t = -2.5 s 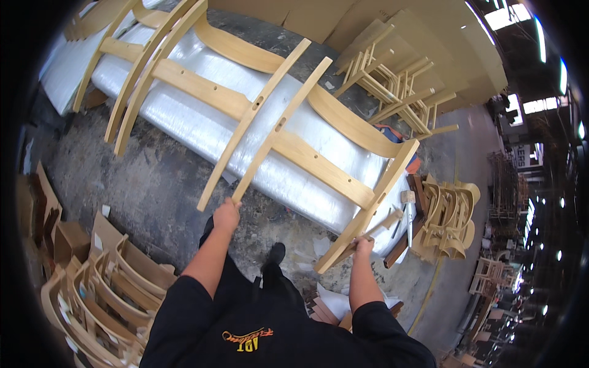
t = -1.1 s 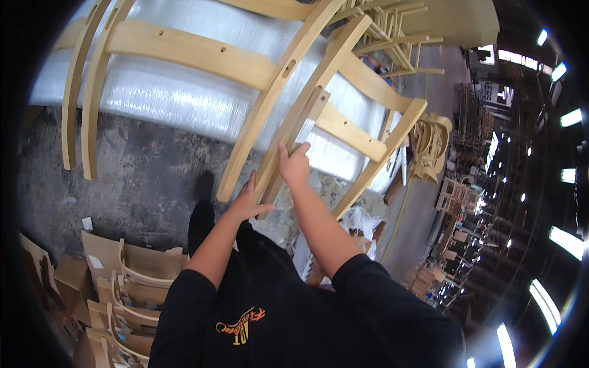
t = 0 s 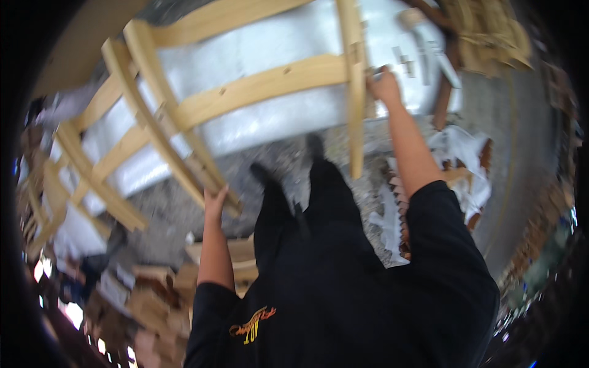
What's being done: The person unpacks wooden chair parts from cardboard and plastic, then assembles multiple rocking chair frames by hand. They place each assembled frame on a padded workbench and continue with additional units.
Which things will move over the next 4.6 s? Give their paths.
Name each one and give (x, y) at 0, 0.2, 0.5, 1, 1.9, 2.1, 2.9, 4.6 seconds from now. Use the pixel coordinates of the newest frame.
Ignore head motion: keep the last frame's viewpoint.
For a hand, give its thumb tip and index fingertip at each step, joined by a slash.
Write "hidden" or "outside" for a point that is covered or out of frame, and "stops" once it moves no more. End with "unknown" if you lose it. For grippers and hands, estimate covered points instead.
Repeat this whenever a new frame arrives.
wooden jig stick with end block and white label in the middle: (195, 164) (192, 171) (190, 167) (188, 169) (182, 173) (182, 174) (205, 155) (201, 276)
wooden jig stick with pegs, handwriting and taped end: (370, 74) (366, 73) (374, 83) (375, 86) (374, 107) (370, 112) (318, 170) (253, 88)
left hand: (227, 185)/(214, 180) (213, 168)/(198, 166) (208, 162)/(196, 159) (214, 178)/(200, 184) (212, 177)/(201, 178) (211, 177)/(201, 178) (222, 168)/(212, 169) (215, 262)/(213, 265)

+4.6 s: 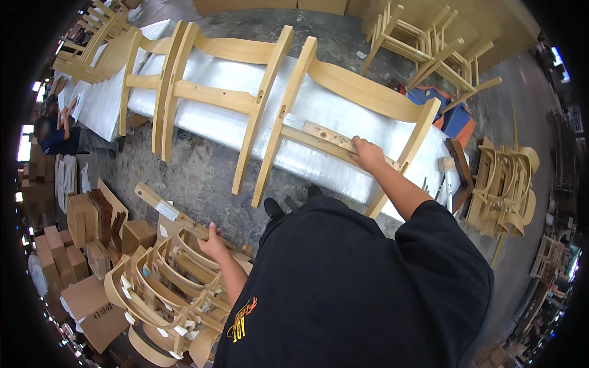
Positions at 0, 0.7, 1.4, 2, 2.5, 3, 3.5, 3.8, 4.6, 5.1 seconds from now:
wooden jig stick with end block and white label in the middle: (189, 224) (178, 205) (200, 90) (189, 148) (160, 233) (158, 231) (160, 229) (153, 236) (159, 234) (187, 251)
wooden jig stick with pegs, handwriting and taped end: (342, 143) (352, 121) (315, 120) (352, 130) (335, 135) (336, 137) (338, 130) (340, 139) (304, 104) (222, 80)
left hand: (211, 223)/(204, 224) (204, 209)/(198, 209) (257, 142)/(249, 122) (209, 150)/(204, 144) (173, 226)/(170, 225) (168, 223)/(166, 224) (171, 221)/(170, 221) (166, 228)/(165, 228) (174, 229)/(170, 229) (196, 255)/(191, 256)
right hand: (350, 155)/(355, 143) (359, 139)/(358, 110) (330, 141)/(342, 115) (349, 139)/(357, 124) (335, 145)/(340, 132) (333, 146)/(339, 132) (337, 132)/(342, 127) (333, 134)/(337, 128) (305, 115)/(312, 99) (217, 87)/(223, 78)

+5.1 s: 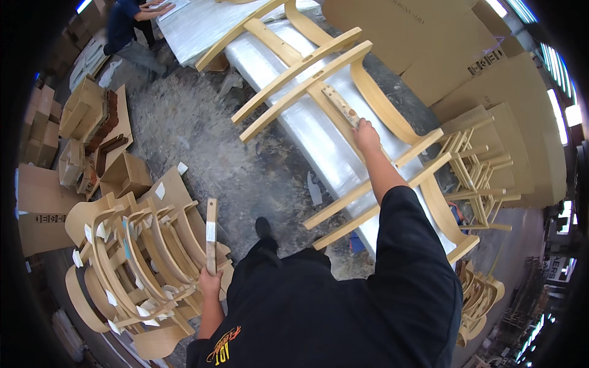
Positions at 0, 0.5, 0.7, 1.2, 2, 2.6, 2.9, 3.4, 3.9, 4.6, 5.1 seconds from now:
wooden jig stick with end block and white label in the middle: (211, 256) (195, 209) (203, 160) (238, 99) (208, 89) (215, 89) (212, 85) (217, 79) (242, 76) (364, 199) (350, 200)
wooden jig stick with pegs, handwriting and taped end: (359, 124) (352, 124) (353, 127) (352, 125) (351, 121) (348, 121) (347, 122) (345, 123) (351, 123) (350, 123) (344, 129)
left hand: (222, 267)/(211, 261) (204, 218)/(195, 214) (210, 172)/(201, 166) (235, 114)/(231, 106) (212, 101)/(208, 97) (216, 105)/(210, 101) (214, 101)/(211, 96) (217, 97)/(212, 92) (238, 93)/(234, 89) (337, 120)/(348, 108) (333, 120)/(336, 113)
right hand: (351, 127)/(360, 123) (348, 134)/(357, 128) (345, 133)/(354, 124) (346, 129)/(353, 122) (346, 125)/(353, 120) (340, 126)/(347, 118) (339, 125)/(342, 118) (336, 113)/(343, 117) (348, 109)/(351, 114) (357, 195)/(360, 209) (342, 195)/(349, 207)

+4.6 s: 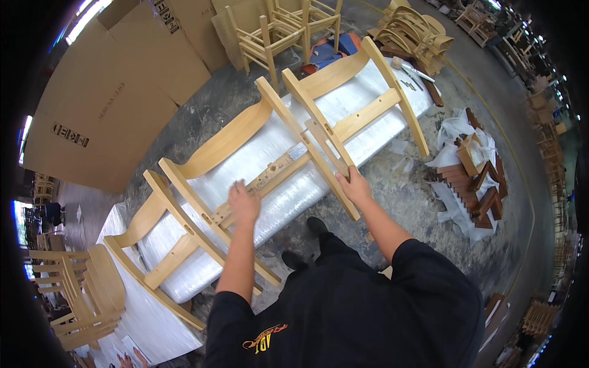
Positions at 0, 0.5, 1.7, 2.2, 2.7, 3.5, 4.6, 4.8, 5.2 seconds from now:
wooden jig stick with end block and white label in the middle: (339, 166) (336, 176) (345, 174) (350, 165) (265, 220) (251, 240) (248, 237) (249, 237) (242, 254)
left hand: (258, 191)/(243, 179) (254, 193)/(244, 188) (259, 187)/(249, 181) (259, 187)/(243, 180) (282, 288)/(280, 286) (265, 339)/(268, 338) (246, 327)/(248, 326) (242, 306)/(243, 303) (230, 237)/(218, 239)
right hand: (337, 174)/(347, 169) (331, 184)/(342, 176) (340, 182)/(350, 175) (349, 175)/(355, 159) (250, 225)/(252, 211) (243, 242)/(252, 227) (242, 240)/(249, 232) (241, 240)/(250, 231) (238, 256)/(244, 245)

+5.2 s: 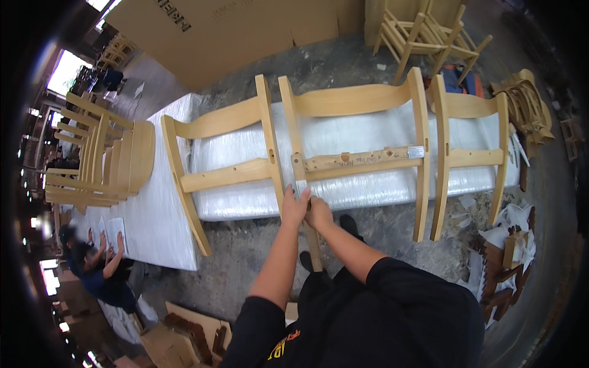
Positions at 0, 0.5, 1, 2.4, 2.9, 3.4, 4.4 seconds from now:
wooden jig stick with end block and white label in the middle: (306, 210) (289, 219) (273, 313) (248, 336) (206, 303) (181, 218) (196, 214)
wooden jig stick with pegs, handwriting and taped end: (361, 159) (368, 158) (277, 145) (227, 161) (227, 170) stops
left hand: (306, 188)/(289, 183) (291, 201)/(274, 201) (266, 295)/(255, 299) (238, 319)/(236, 322) (198, 284)/(193, 285) (180, 200)/(176, 198) (193, 187)/(187, 189)
right hand: (300, 209)/(311, 203) (372, 166)/(371, 150) (288, 155)/(285, 136) (233, 168)/(229, 153) (218, 172)/(220, 153) (232, 216)/(235, 205) (314, 263)/(320, 270)

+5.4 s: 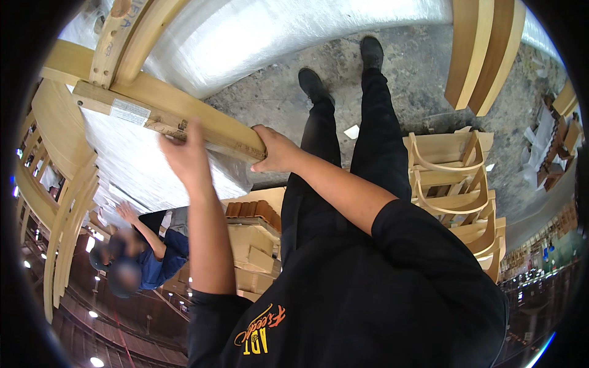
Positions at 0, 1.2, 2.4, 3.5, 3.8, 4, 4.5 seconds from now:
wooden jig stick with end block and white label in the middle: (170, 124) (175, 121) (533, 59) (491, 24) (498, 37) stops
wooden jig stick with pegs, handwriting and taped end: (118, 20) (118, 20) outside (169, 130) (152, 142) (158, 163) (162, 178)
left hand: (194, 118)/(179, 121) (210, 126)/(197, 132) outside (199, 175)/(184, 160) (195, 181)/(181, 163) (194, 184)/(183, 164) (185, 187)/(179, 165)

